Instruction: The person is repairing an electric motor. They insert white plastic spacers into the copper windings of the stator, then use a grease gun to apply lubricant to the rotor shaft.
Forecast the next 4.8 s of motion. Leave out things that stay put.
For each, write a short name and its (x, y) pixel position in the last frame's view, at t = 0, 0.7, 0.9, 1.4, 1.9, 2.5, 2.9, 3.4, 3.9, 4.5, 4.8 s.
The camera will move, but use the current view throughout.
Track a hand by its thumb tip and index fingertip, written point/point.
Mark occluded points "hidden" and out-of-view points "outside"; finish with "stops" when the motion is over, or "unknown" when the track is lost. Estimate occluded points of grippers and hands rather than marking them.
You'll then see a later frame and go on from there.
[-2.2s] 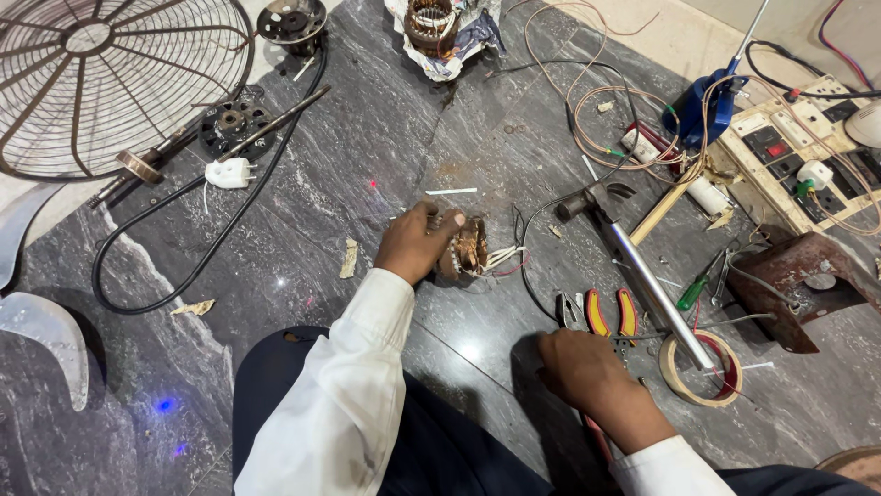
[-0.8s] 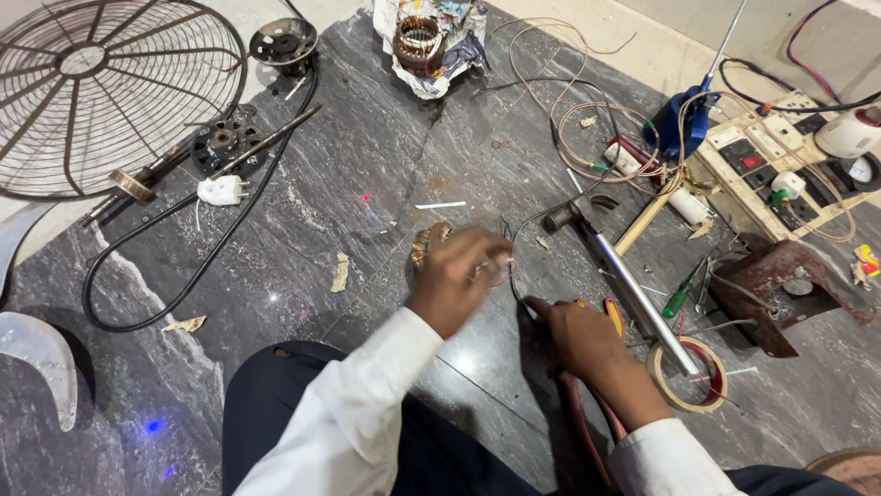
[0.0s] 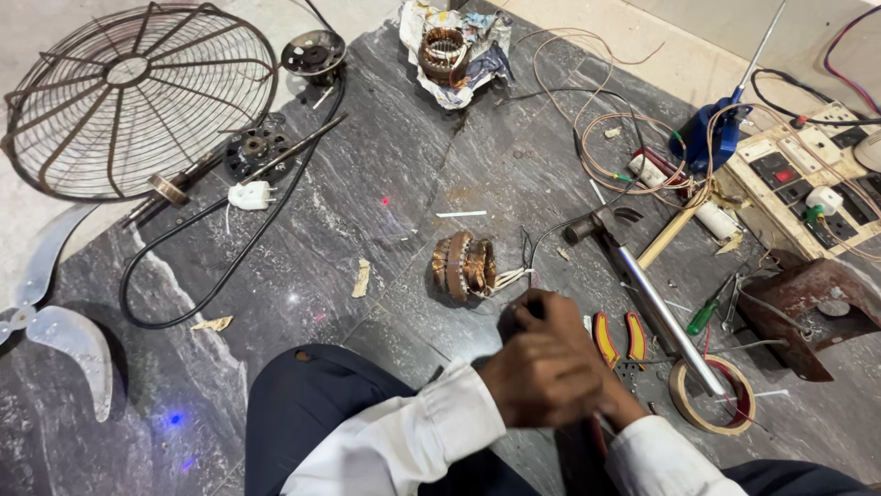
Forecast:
red-handled pliers: (597, 430) (606, 390) stops
left hand: (609, 404)/(593, 386) (560, 301)/(561, 302) (559, 299)/(563, 302) (554, 295)/(563, 293) (553, 294)/(561, 294) (554, 295)/(559, 296) (550, 295)/(561, 296) (554, 302)/(562, 306) stops
right hand: (520, 318)/(524, 305) (578, 293)/(575, 289) (577, 300)/(574, 290) (576, 282)/(568, 287) (567, 286)/(564, 289) (564, 284)/(558, 292) (567, 282)/(561, 288) (598, 263)/(589, 272) (558, 285)/(559, 298) (570, 283)/(573, 294) (585, 267)/(583, 275)

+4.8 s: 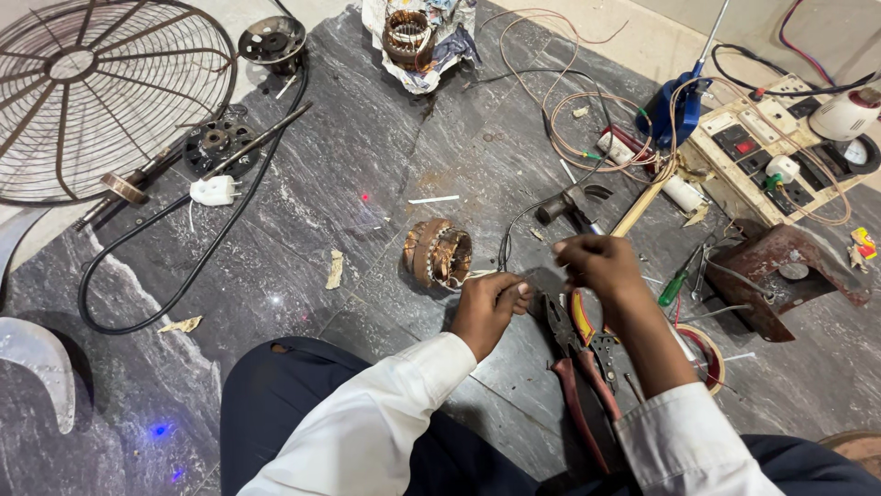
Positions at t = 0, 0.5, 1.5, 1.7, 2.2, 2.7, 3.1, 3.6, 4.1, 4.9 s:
copper-wound stator with white lead wires: (438, 255) (438, 255) (458, 263) (466, 264) (488, 236) (521, 238) (521, 250) (515, 255) (510, 264) (514, 268)
left hand: (524, 286)/(531, 288) (504, 252)/(505, 220) (468, 259)/(432, 257) (475, 264)/(443, 250) (502, 270)/(487, 233) (508, 289)/(525, 276) (497, 255)/(474, 210) (465, 234)/(469, 218) (467, 254)/(459, 269) (475, 261)/(477, 269)
right hand: (556, 250)/(555, 258) (556, 289)/(564, 286) (503, 285)/(503, 273) (497, 285)/(494, 269) (540, 240)/(517, 257) (532, 261)/(533, 244) (525, 271)/(539, 239) (512, 287)/(547, 240) (514, 300)/(543, 243) (520, 306)/(548, 252)

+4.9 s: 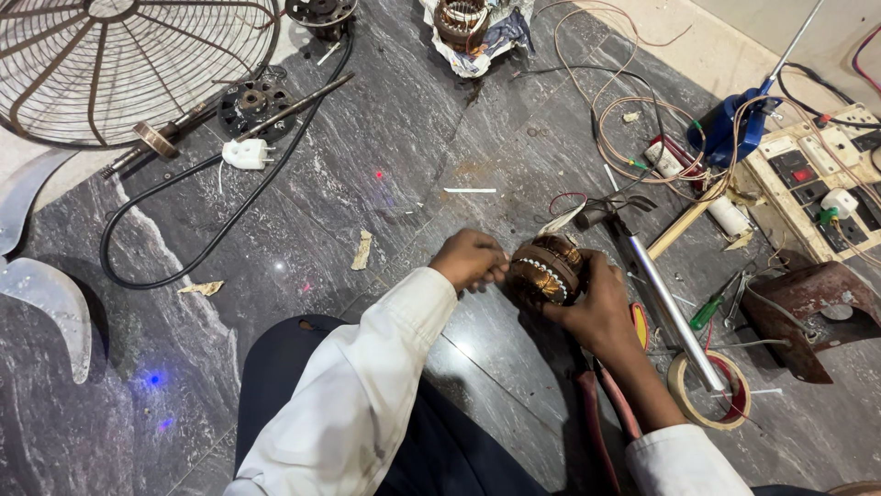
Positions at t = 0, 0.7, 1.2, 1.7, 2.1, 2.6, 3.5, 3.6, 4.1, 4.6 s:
copper-wound stator with white lead wires: (546, 271) (545, 273) (545, 279) (509, 240) (504, 230) (536, 269) (537, 215) (536, 209) (478, 157) (478, 157)
round vented motor end cover: (255, 110) (255, 110) (255, 110) (255, 110) (255, 110) (255, 110) (255, 110) (255, 110) (255, 110) (226, 98)
left hand: (502, 257)/(503, 266) (523, 262)/(502, 221) (521, 270)/(537, 236) (480, 234)/(482, 203) (479, 229)/(480, 206) (511, 254)/(531, 229) (360, 190)/(338, 182) (346, 189)/(322, 184) (283, 135)/(268, 132) (230, 134)/(215, 134)
right hand: (545, 309)/(581, 258) (539, 310)/(575, 262) (528, 311)/(563, 261) (507, 305)/(545, 251) (503, 310)/(530, 260) (513, 305)/(555, 266) (540, 250)/(579, 229) (540, 246)/(575, 229) (401, 179)/(418, 133) (233, 115)/(242, 88)

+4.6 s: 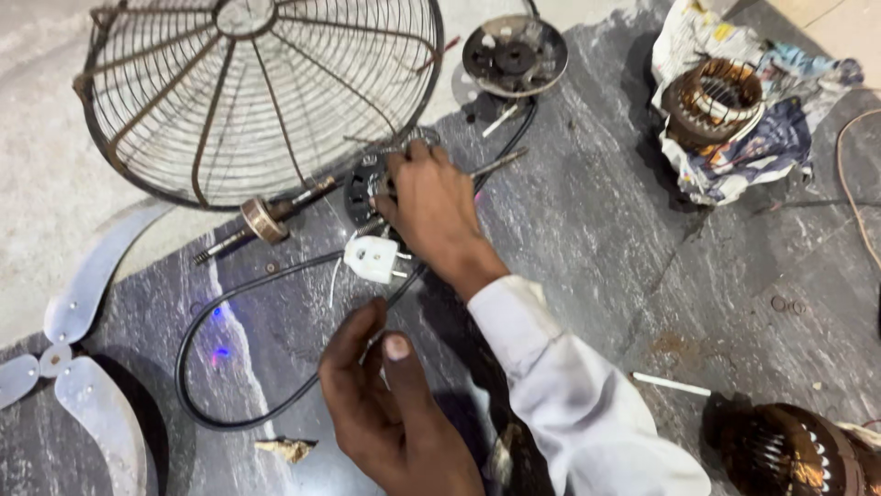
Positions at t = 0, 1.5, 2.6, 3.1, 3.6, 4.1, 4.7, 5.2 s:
round vented motor end cover: (379, 186) (621, 408) outside outside outside outside outside outside
left hand: (394, 341)/(367, 316) (547, 362)/(570, 331) (727, 482)/(799, 449) (689, 488)/(763, 433) (666, 482)/(646, 374) (693, 494)/(678, 390) (700, 489)/(655, 375) outside/(701, 405)
right hand: (380, 206)/(400, 167) outside outside outside outside outside outside outside

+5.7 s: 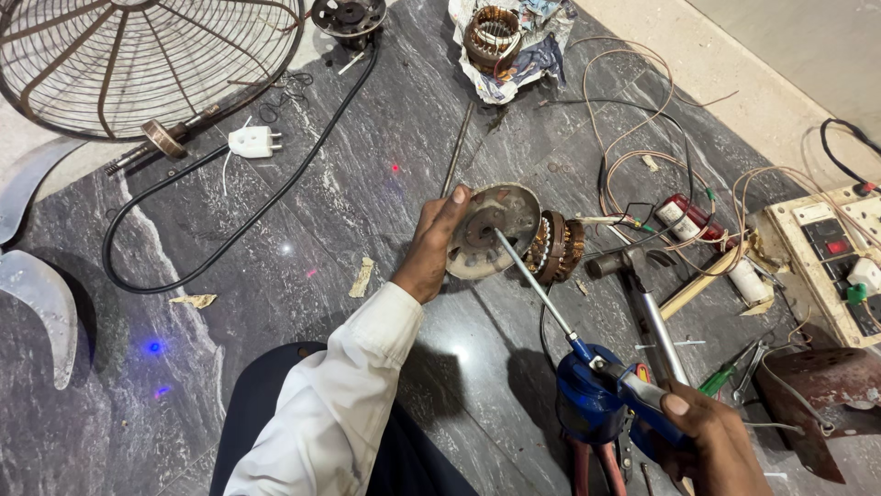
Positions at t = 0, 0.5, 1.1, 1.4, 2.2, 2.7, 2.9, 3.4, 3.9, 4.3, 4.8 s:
round vented motor end cover: (490, 231) (488, 235) (482, 236) (474, 240) (470, 237) (473, 237) (475, 234) stops
blue pump oil can: (595, 391) (594, 397) (590, 399) (576, 402) stops
left hand: (455, 195)/(464, 201) (456, 191)/(462, 198) (456, 185)/(485, 209) (456, 186)/(480, 209) (447, 179)/(469, 210) stops
right hand: (678, 399)/(655, 393) (676, 401)/(653, 404) (674, 400)/(662, 394) (653, 397)/(636, 393) (655, 393)/(641, 426) (661, 403)/(636, 415) (665, 396)/(642, 400) (660, 396)/(640, 393) (659, 397)/(634, 395) (655, 403)/(633, 410) (660, 402)/(635, 400)

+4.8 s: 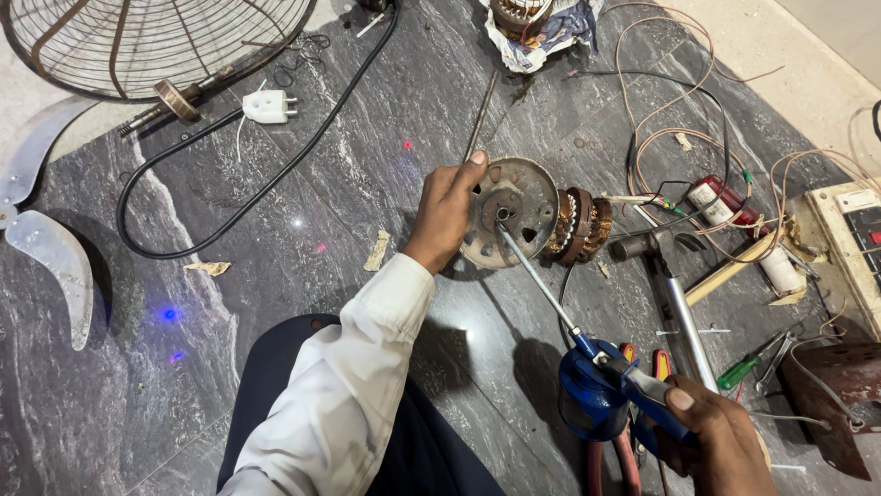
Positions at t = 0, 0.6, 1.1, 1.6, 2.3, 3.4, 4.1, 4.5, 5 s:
blue pump oil can: (596, 390) (600, 388) (601, 386) (604, 387) (620, 386) (617, 389) (611, 393) stops
left hand: (478, 154)/(495, 189) (478, 155)/(495, 189) (490, 164)/(505, 195) (500, 170)/(503, 208) (491, 163)/(502, 189) (486, 160)/(503, 190) (483, 157)/(502, 181) (487, 160)/(501, 191) (487, 161)/(493, 199)
right hand: (683, 396)/(655, 392) (690, 398)/(669, 387) (691, 396)/(661, 400) (691, 397)/(666, 399) (715, 398)/(683, 403) (708, 403)/(695, 396) (703, 405)/(690, 393) (697, 403)/(684, 391) (697, 405)/(680, 396)

